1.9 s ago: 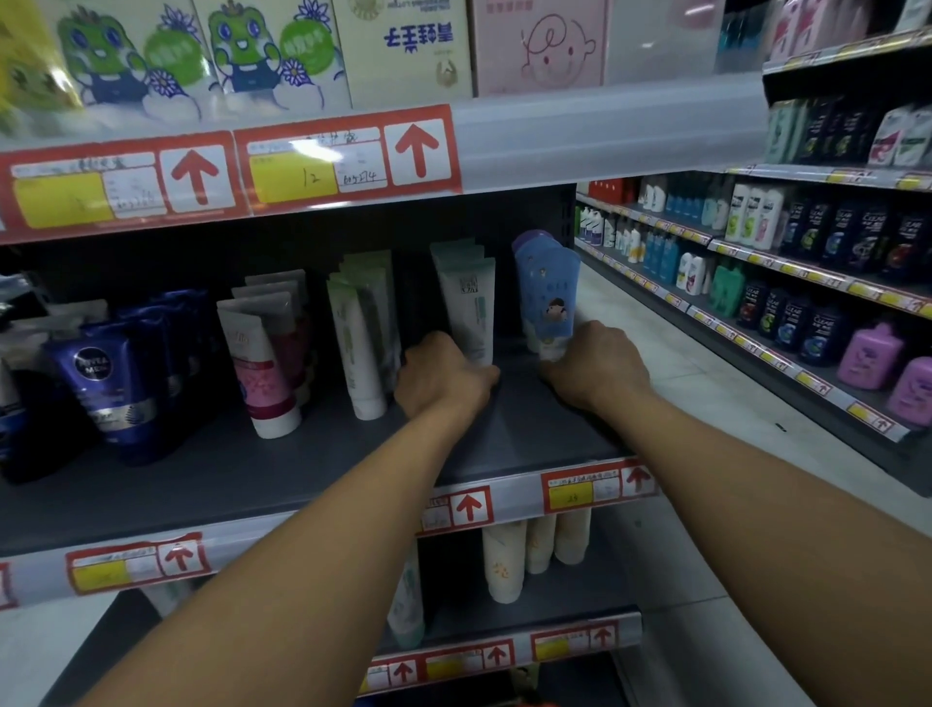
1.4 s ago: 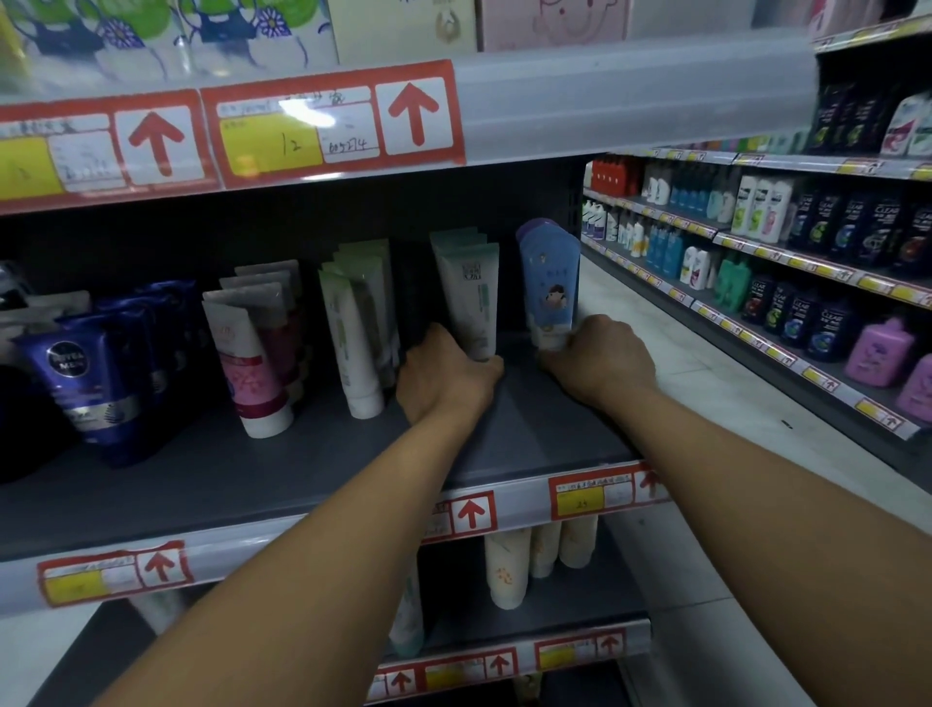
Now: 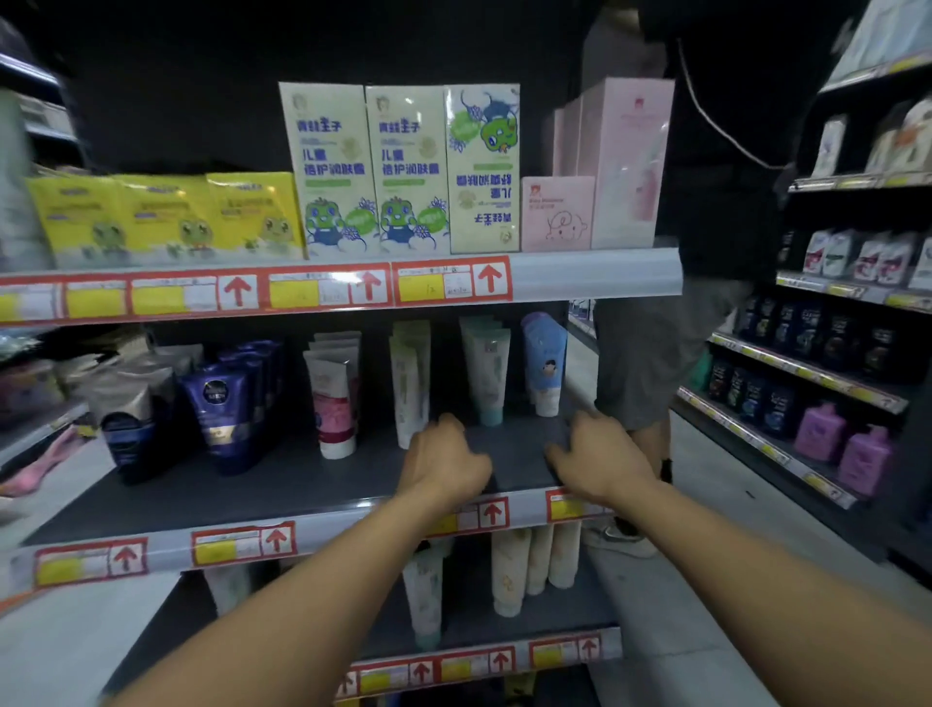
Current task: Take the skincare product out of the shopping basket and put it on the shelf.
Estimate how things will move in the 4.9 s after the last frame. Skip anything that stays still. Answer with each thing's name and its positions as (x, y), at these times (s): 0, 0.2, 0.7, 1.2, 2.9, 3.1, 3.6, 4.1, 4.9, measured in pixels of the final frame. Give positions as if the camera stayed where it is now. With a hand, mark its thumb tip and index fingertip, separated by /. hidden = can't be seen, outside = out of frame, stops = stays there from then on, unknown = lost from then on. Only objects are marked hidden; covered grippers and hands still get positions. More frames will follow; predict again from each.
light blue cartoon tube: hidden hidden hidden outside outside outside outside outside (438, 700)
left hand: (481, 455)/(461, 433) (463, 467)/(447, 438) (401, 532)/(393, 501) (379, 673)/(373, 642) outside outside outside outside outside
right hand: (547, 443)/(570, 441) (548, 445)/(571, 446) (514, 499)/(527, 500) (463, 669)/(472, 664) outside outside outside outside outside/(482, 703)

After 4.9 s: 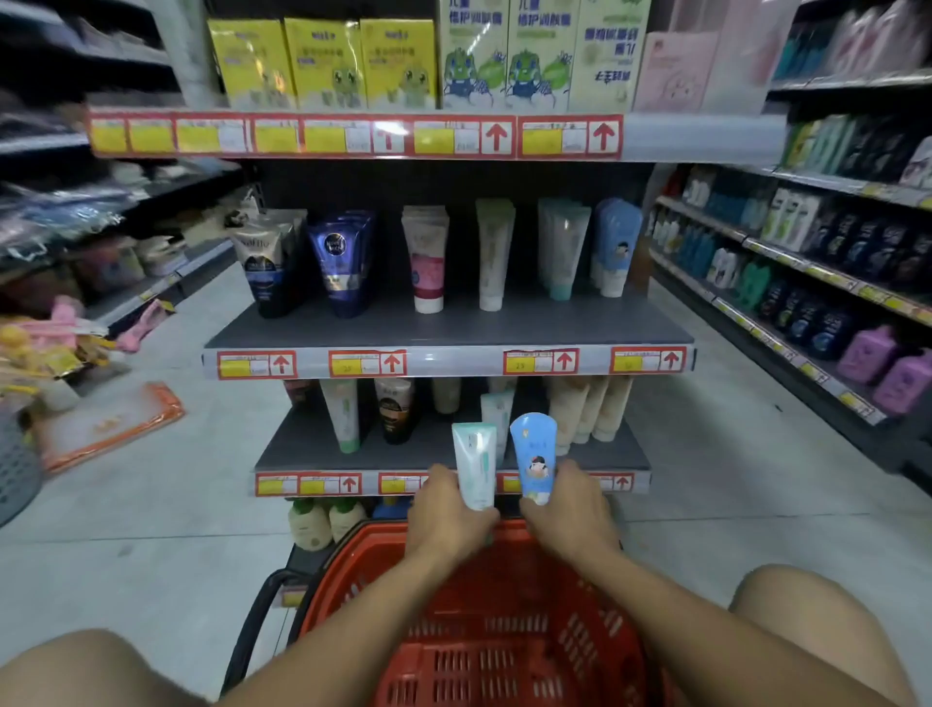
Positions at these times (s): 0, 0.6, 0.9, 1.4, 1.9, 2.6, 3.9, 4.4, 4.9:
white and teal tube: (475, 464) (542, 327) (573, 272) (601, 247) (600, 261) (583, 253) (574, 258) stops
light blue cartoon tube: (534, 456) (602, 325) (641, 276) (649, 259) (646, 269) (631, 257) stops
left hand: (497, 512)/(460, 486) (552, 386)/(517, 359) (572, 333)/(543, 308) (597, 298)/(570, 275) (609, 315)/(571, 289) (584, 304)/(556, 279) (583, 307)/(550, 284) (569, 315)/(545, 283) (518, 302)/(506, 276)
right hand: (528, 500)/(548, 487) (575, 373)/(603, 358) (608, 326)/(639, 311) (623, 302)/(647, 291) (620, 314)/(644, 308) (605, 303)/(633, 298) (598, 301)/(624, 298) (615, 307)/(634, 302) (594, 297)/(615, 290)

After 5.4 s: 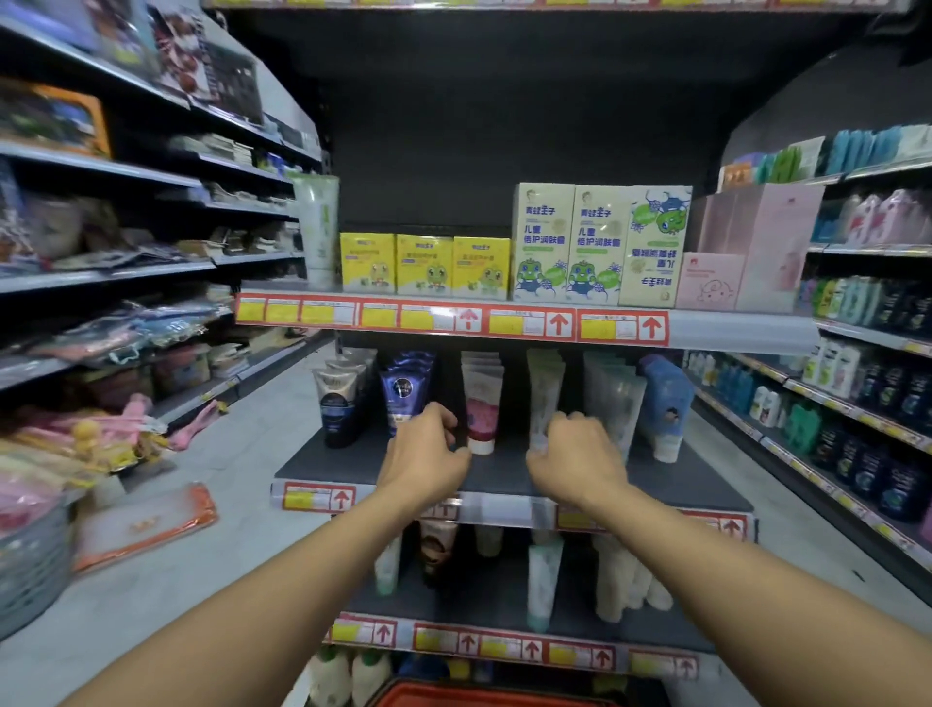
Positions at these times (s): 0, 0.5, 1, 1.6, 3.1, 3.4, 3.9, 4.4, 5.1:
left hand: (465, 445)/(456, 425) (371, 453)/(363, 433) (350, 436)/(305, 407) (356, 432)/(322, 421) (351, 440)/(310, 422) (345, 452)/(306, 429) (373, 457)/(354, 427) (464, 458)/(450, 431) (499, 447)/(461, 419)
right hand: (533, 444)/(552, 435) (427, 455)/(447, 439) (389, 451)/(427, 429) (380, 439)/(417, 433) (389, 437)/(421, 431) (413, 443)/(436, 435) (495, 445)/(514, 440) (568, 460)/(585, 457) (524, 450)/(562, 438)

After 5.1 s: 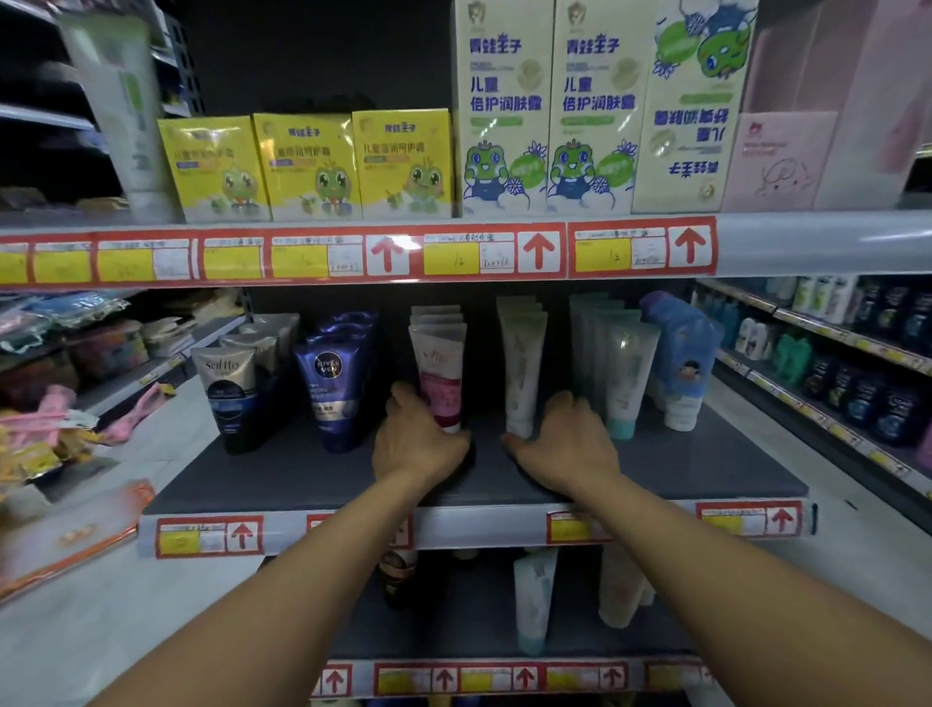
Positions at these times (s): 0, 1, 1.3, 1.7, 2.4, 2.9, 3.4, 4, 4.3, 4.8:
white and teal tube: (628, 378) (628, 378) (628, 378) (628, 378) (628, 378) (628, 378) (624, 377) (613, 371) stops
left hand: (469, 433)/(417, 398) (468, 424)/(426, 411) (466, 424)/(425, 412) (466, 424)/(425, 412) (443, 407)/(407, 398) (499, 432)/(493, 412) (640, 437)/(613, 404) (642, 423)/(594, 398) (635, 422)/(594, 400) (634, 423)/(593, 404)
right hand: (503, 433)/(551, 412) (512, 424)/(543, 421) (510, 422)/(545, 420) (511, 422)/(547, 420) (514, 418)/(558, 406) (603, 415)/(615, 404) (684, 425)/(719, 417) (656, 416)/(708, 405) (662, 412)/(701, 407) (677, 413)/(700, 417)

